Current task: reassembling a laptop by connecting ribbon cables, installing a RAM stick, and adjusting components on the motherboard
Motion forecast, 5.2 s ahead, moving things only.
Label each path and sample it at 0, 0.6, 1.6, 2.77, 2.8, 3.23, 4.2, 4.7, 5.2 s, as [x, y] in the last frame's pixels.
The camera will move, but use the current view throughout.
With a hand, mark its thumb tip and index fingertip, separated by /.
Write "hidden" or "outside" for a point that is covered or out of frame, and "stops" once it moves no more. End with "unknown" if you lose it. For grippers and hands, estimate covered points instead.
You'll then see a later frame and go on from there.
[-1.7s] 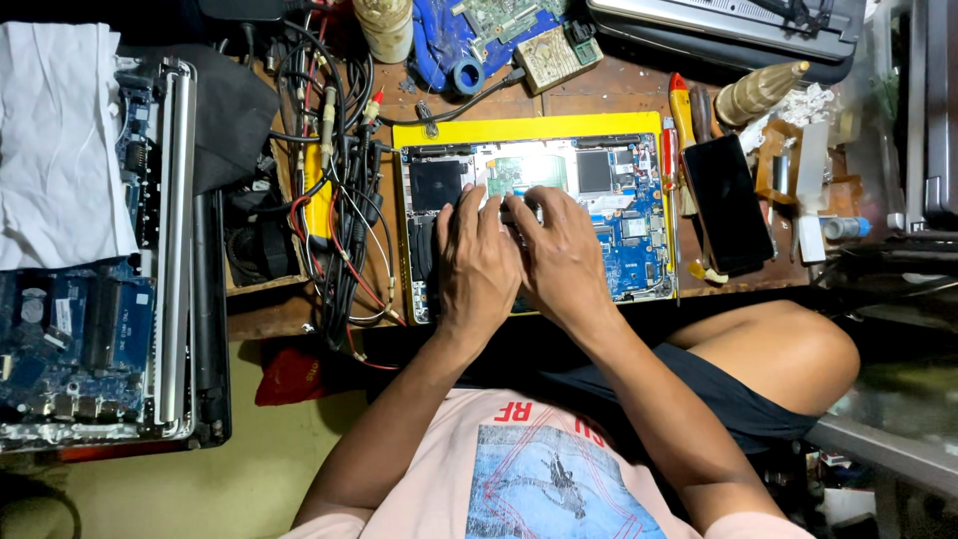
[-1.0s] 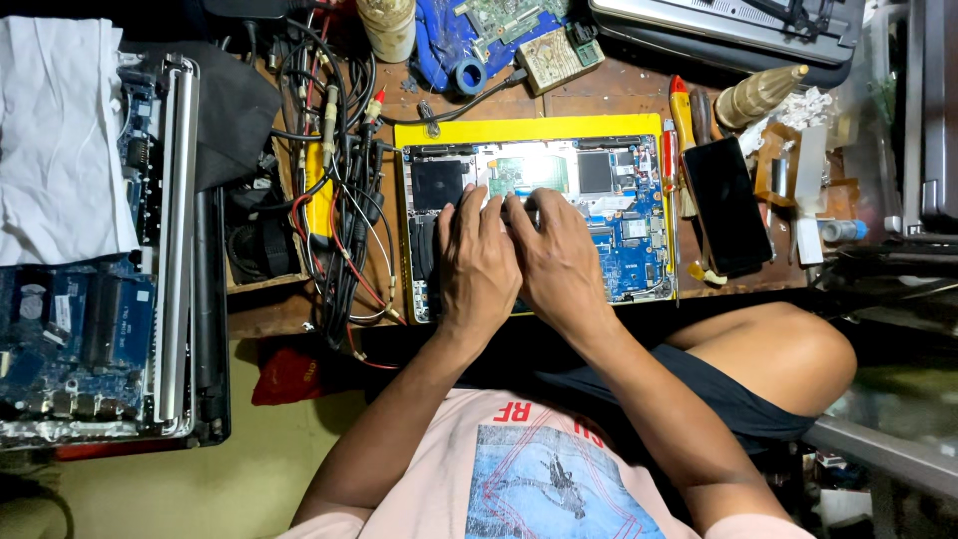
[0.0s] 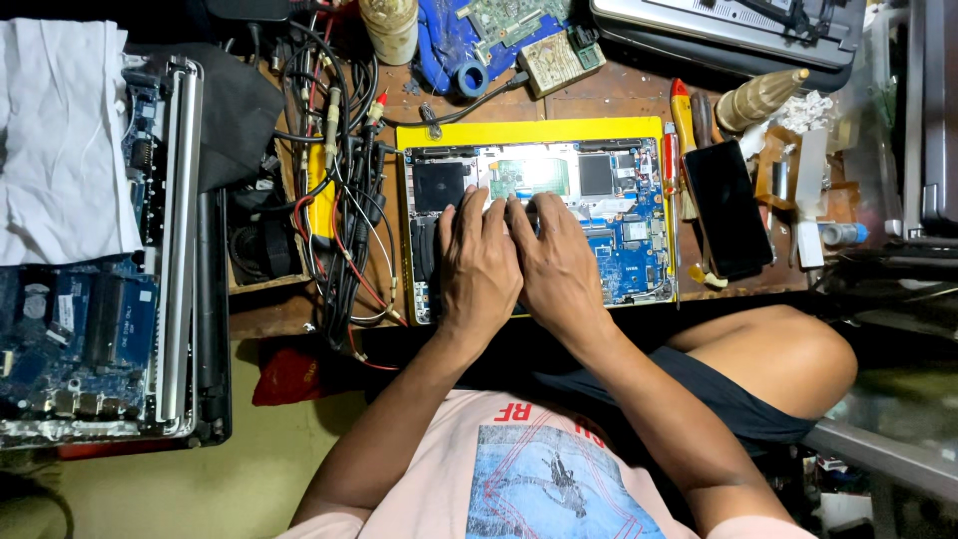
left hand: [504, 232]/[503, 199] [505, 235]/[504, 202] [520, 239]/[512, 197] [521, 242]/[508, 203] [521, 242]/[508, 203] [518, 241]/[505, 202] [489, 242]/[463, 205] [392, 232]/[399, 183] [391, 150]/[382, 119]
right hand: [512, 234]/[506, 201] [512, 235]/[508, 202] [535, 230]/[526, 204] [533, 220]/[510, 197] [532, 220]/[510, 197] [532, 220]/[510, 197] [526, 237]/[527, 193] [534, 248]/[544, 203] [538, 253]/[545, 202]

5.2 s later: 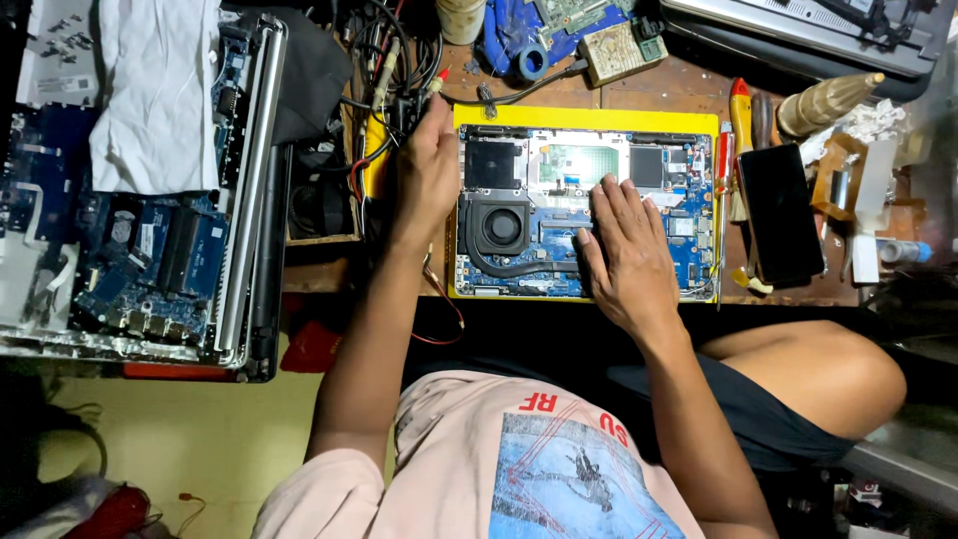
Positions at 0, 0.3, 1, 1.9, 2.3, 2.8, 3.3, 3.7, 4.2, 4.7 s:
left hand: [449, 124]/[442, 96] [470, 165]/[452, 118] [507, 219]/[516, 183] [483, 272]/[494, 257] [479, 273]/[492, 256] stops
right hand: [583, 236]/[595, 186] [579, 234]/[593, 187] [723, 272]/[706, 263] [523, 287]/[508, 262] [538, 281]/[509, 257] [554, 276]/[512, 262] [569, 260]/[506, 264] [562, 259]/[502, 267] [536, 291]/[508, 265] [542, 287]/[510, 262]

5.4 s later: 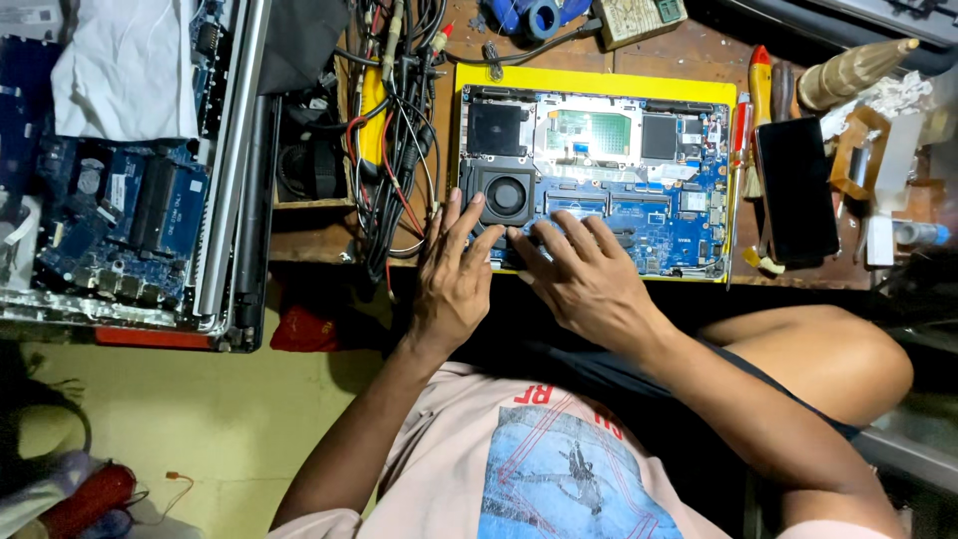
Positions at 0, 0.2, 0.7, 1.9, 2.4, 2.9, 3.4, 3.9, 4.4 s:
left hand: [484, 246]/[504, 224] [486, 248]/[506, 222] [496, 260]/[507, 233] [489, 250]/[509, 237] [495, 258]/[508, 234] [490, 249]/[504, 226] [498, 245]/[502, 229] [510, 234]/[502, 227] [511, 231]/[499, 226]
right hand: [521, 277]/[513, 243] [522, 279]/[515, 233] [522, 270]/[514, 233] [526, 271]/[517, 235] [526, 264]/[516, 236] [528, 261]/[514, 233] [533, 266]/[514, 232] [543, 269]/[537, 229] [547, 267]/[536, 232]

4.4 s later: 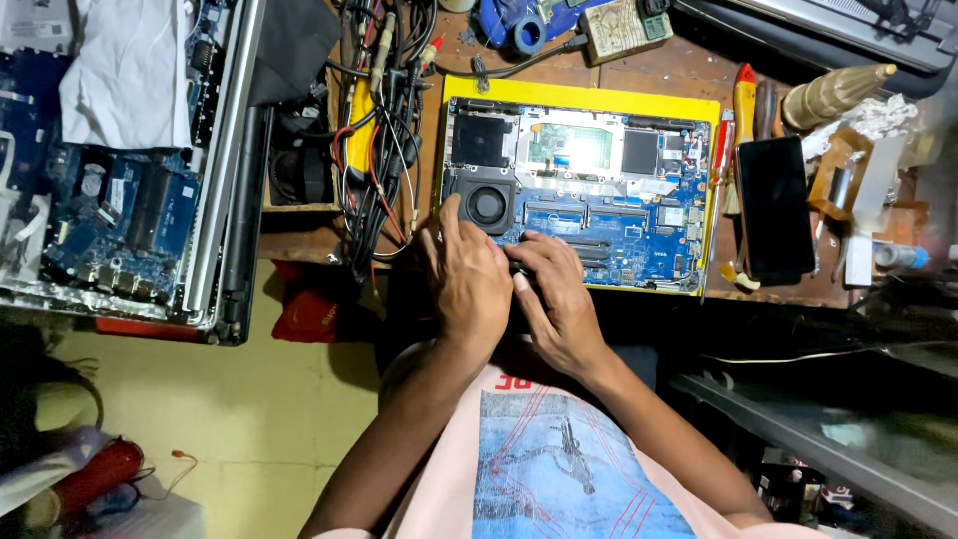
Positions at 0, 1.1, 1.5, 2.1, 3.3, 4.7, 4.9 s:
green RAM stick with small sticker: hidden hidden hidden outside outside [614, 250] [634, 233]
green RAM stick with long white label: hidden hidden hidden outside hidden [524, 200] [527, 207]
left hand: [488, 243]/[477, 237] [531, 230]/[509, 176] [533, 227]/[516, 175] [625, 191]/[595, 159] [630, 175]/[597, 195] [544, 195]/[531, 208] [547, 216]/[537, 207]
right hand: [516, 280]/[507, 246] [712, 247]/[721, 246] [718, 234]/[727, 233] outside outside [633, 248]/[651, 222] [627, 247]/[648, 222]

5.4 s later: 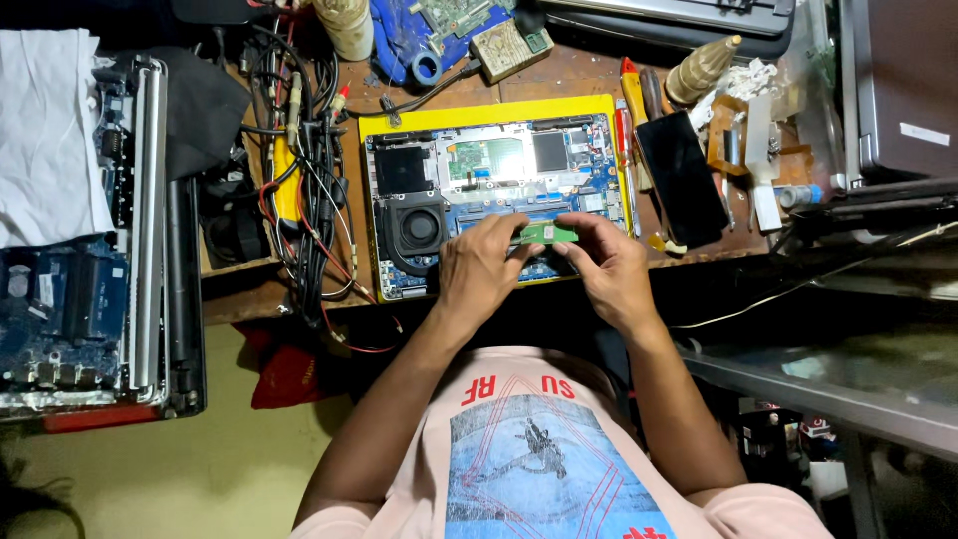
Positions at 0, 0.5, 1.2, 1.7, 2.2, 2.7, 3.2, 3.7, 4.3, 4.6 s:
green RAM stick with small sticker: [546, 234] [548, 226] [545, 223] [541, 218] [543, 218] [543, 216] [543, 214] stops
left hand: [536, 246]/[527, 219] [535, 243]/[526, 215] [529, 240]/[514, 206] [528, 237]/[512, 204] [529, 237]/[514, 205] [530, 234]/[514, 204] [528, 233]/[514, 205] stops
right hand: [554, 244]/[557, 217] [563, 237]/[563, 223] [561, 236]/[563, 226] [557, 226]/[558, 219] [562, 226]/[561, 218] [561, 225]/[561, 218] [562, 223]/[562, 216] [558, 223]/[559, 214] [549, 221]/[559, 197] [549, 217]/[559, 199]

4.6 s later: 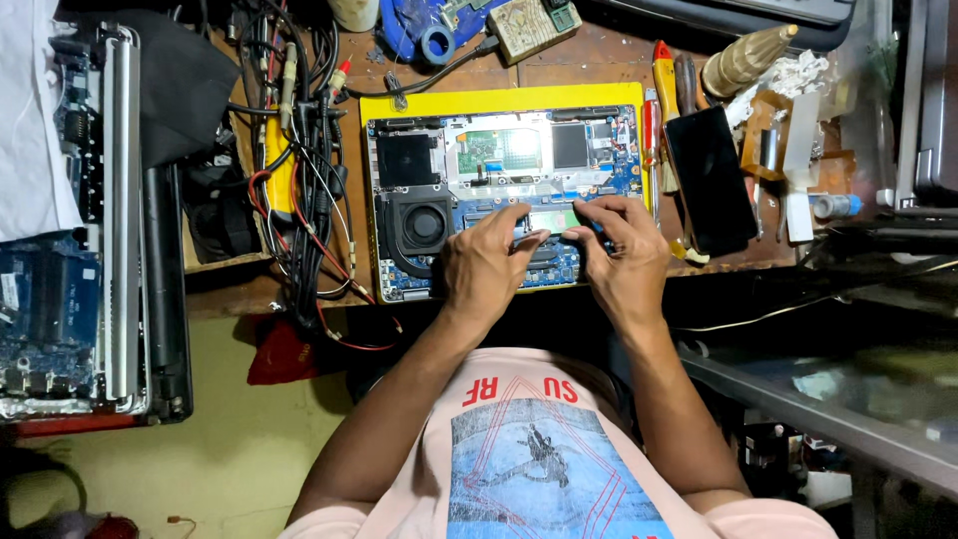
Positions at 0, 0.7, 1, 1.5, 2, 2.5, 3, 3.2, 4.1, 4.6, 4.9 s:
green RAM stick with long white label: hidden [508, 227] [520, 227] [486, 231] [484, 267] [532, 283] [498, 270] [495, 252] [492, 236] stops
left hand: [537, 232]/[529, 202] [533, 226]/[514, 199] [537, 235]/[525, 205] [472, 204]/[513, 209] [446, 211]/[520, 257] [495, 294]/[507, 353] [509, 285]/[500, 262] [498, 259]/[497, 233] [480, 243]/[470, 233] stops
right hand: [565, 223]/[577, 204] [557, 226]/[579, 200] [556, 227]/[576, 203] [555, 221]/[556, 203] [520, 264]/[501, 265] [550, 272]/[548, 266] [523, 269]/[507, 260] [513, 258]/[508, 242] [519, 247]/[505, 247] stops

